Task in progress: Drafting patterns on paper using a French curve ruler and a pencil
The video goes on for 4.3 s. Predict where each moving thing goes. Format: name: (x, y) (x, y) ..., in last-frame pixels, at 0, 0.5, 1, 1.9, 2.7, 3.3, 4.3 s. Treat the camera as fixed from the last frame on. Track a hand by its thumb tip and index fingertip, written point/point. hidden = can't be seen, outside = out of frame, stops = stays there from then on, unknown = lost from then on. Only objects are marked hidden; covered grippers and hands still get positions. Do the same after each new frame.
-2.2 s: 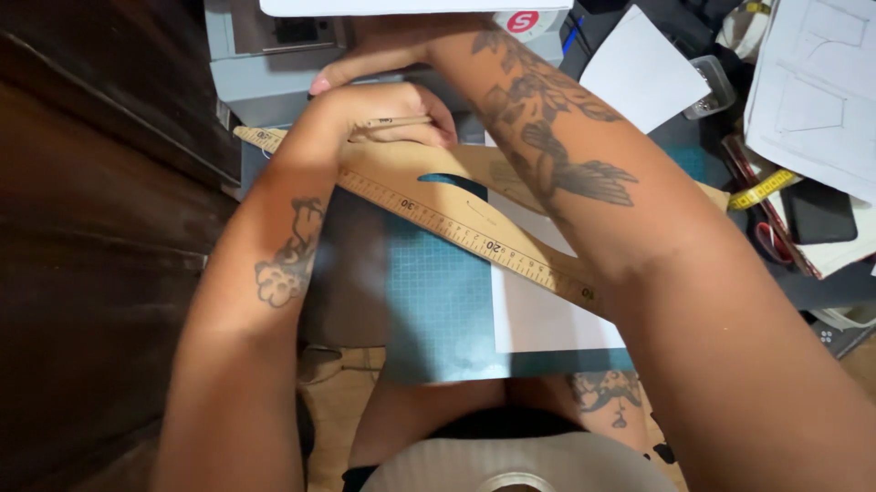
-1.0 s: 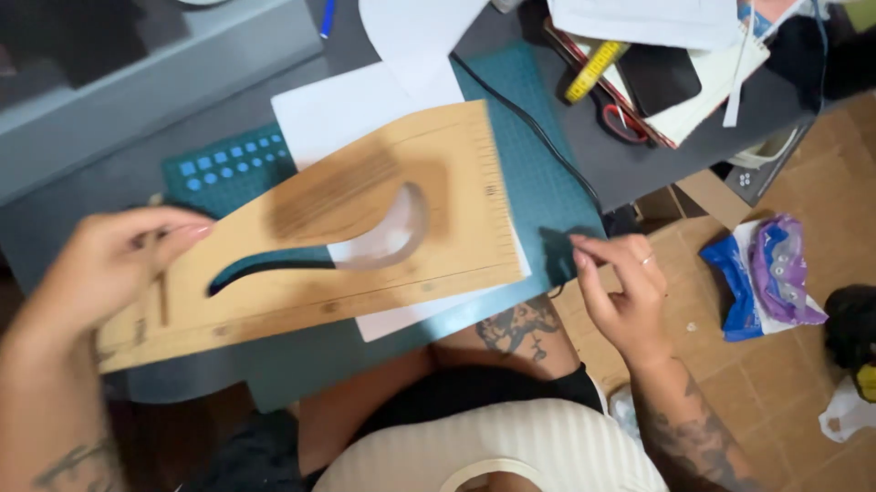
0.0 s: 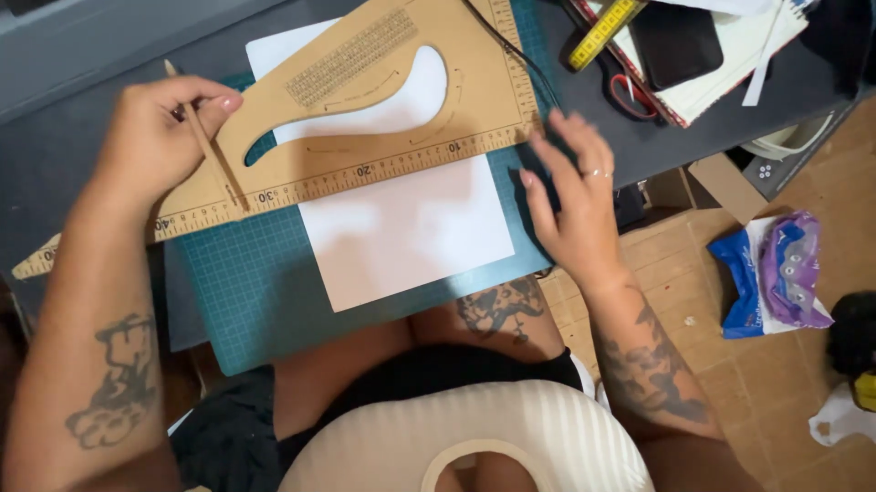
tan French curve ruler: (356, 107) (334, 93) (330, 109) (331, 132) stops
wooden pencil: (203, 137) (205, 164) (213, 197) (221, 225) (220, 234) stops
left hand: (231, 99)/(236, 95) (277, 206)/(197, 65) (276, 214)/(195, 108) (290, 228)/(196, 144) (291, 240)/(195, 154) (291, 241)/(199, 155) (289, 240)/(209, 161)
right hand: (531, 168)/(532, 134) (491, 137)/(514, 85) (493, 160)/(512, 111) (518, 161)/(519, 112) (524, 156)/(518, 109) stops

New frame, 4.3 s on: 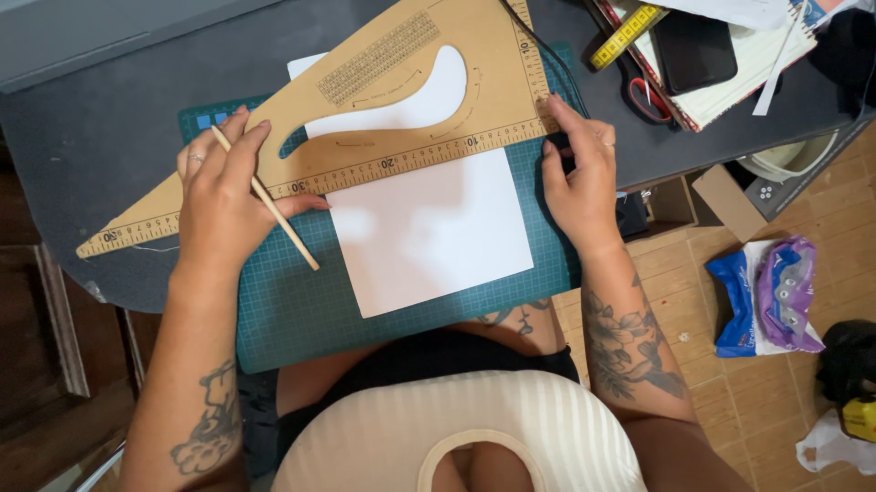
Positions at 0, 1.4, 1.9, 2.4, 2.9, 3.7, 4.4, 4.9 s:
wooden pencil: (264, 197) (263, 197) (263, 200) (263, 203) (252, 214) (482, 215) (488, 223) (463, 228)
left hand: (326, 210)/(263, 126) (323, 204)/(263, 120) (321, 204)/(275, 131) (322, 206)/(280, 136) (313, 214)/(269, 123) (512, 182)/(489, 199) (521, 188)/(497, 198) (493, 194)/(468, 209)
right hand: (553, 145)/(552, 101) (528, 147)/(492, 123) (526, 146)/(492, 124) (527, 148)/(491, 123) (532, 146)/(493, 123) (532, 149)/(500, 117) (521, 151)/(494, 123) (525, 150)/(493, 122)

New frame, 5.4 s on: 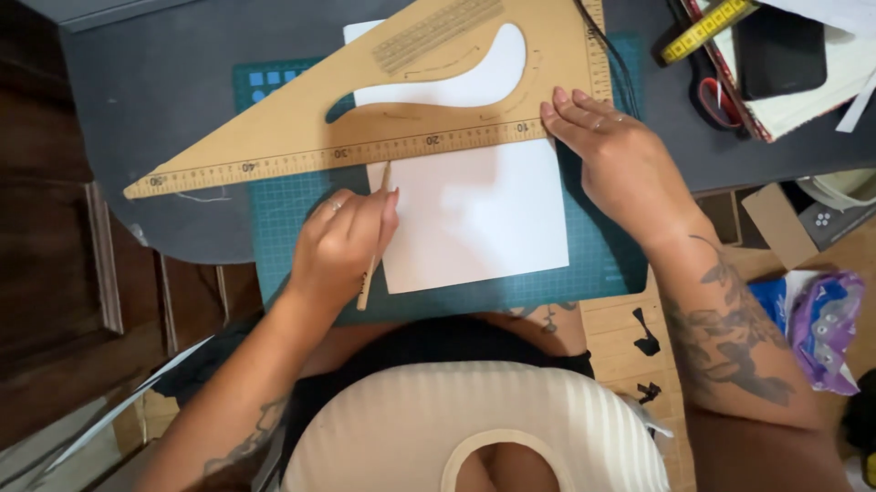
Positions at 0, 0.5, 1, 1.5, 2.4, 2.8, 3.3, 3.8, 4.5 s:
tan French curve ruler: (427, 82) (430, 79) (422, 79) (425, 83) (408, 78) (407, 93) (412, 85) stops
wooden pencil: (375, 235) (319, 250) (252, 153) (262, 144) (243, 139) (237, 152) (245, 142) stops
left hand: (396, 200)/(389, 204) (347, 205)/(341, 200) (325, 189)/(256, 99) (331, 184)/(274, 99) (312, 176)/(262, 104) (299, 188)/(261, 116) (301, 180)/(272, 107) stops
right hand: (599, 139)/(546, 109) (596, 141)/(548, 111) (549, 286)/(556, 244) (498, 335)/(515, 281) (504, 290)/(479, 261) (536, 284)/(524, 256) (518, 300)/(527, 258) (523, 292)/(528, 259) (528, 286)/(522, 258)

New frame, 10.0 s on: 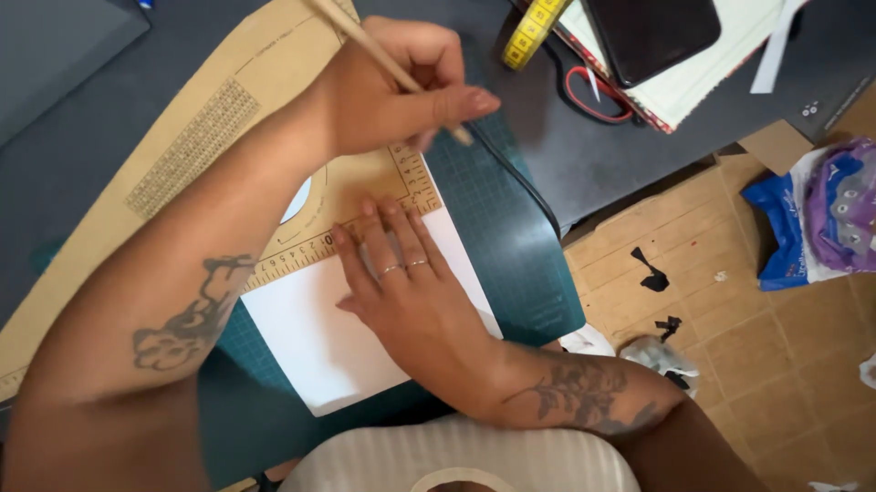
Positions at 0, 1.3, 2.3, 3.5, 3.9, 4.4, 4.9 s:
tan French curve ruler: (246, 144) (227, 152) (232, 151) (236, 144) (209, 207) (197, 227) (190, 225)
wooden pencil: (390, 66) (496, 82) (486, 86) (437, 80) (84, 363) (126, 484) (144, 478)
left hand: (490, 102)/(452, 117) (517, 173)/(424, 152) (514, 174)/(432, 162) (497, 126)/(444, 158) (174, 223)/(159, 203) (127, 403)/(139, 401) (149, 405)/(162, 402)
right hand: (334, 302)/(339, 231) (329, 308)/(335, 230) (330, 305)/(337, 229) (338, 301)/(338, 229) (339, 295)/(334, 233) (307, 301)/(279, 246) (292, 295)/(269, 231)

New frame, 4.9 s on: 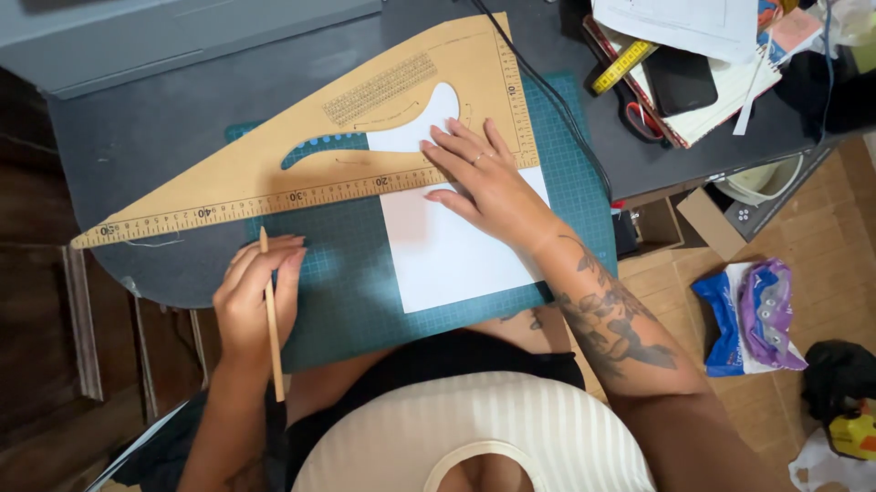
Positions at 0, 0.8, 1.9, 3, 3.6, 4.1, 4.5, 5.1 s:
tan French curve ruler: (372, 127) (369, 54) (470, 145) (316, 268) (346, 174) (353, 138) (372, 132) (382, 124)
wooden pencil: (271, 314) (391, 333) (404, 347) (176, 469) (247, 321) (270, 293) (412, 201) (401, 207)
white sheet of paper: (431, 212) (431, 212) (403, 178) (528, 127) (575, 131) (578, 130) (571, 127) (571, 127)
green cutting mat: (367, 232) (367, 232) (349, 221) (610, 179) (531, 252) (506, 212) (504, 206) (504, 206)
left hand: (299, 251)/(304, 255) (439, 292)/(364, 209) (448, 337)/(420, 232) (216, 362)/(206, 288) (282, 219)/(278, 206) (268, 204)/(314, 234) (446, 236)/(425, 182) (436, 208)/(411, 198)
right hand: (422, 201)/(420, 150) (468, 201)/(459, 120) (451, 251)/(448, 186) (606, 247)/(578, 228) (668, 208)/(650, 182) (668, 201)/(647, 178) (627, 266)/(636, 192) (519, 199)/(519, 148)

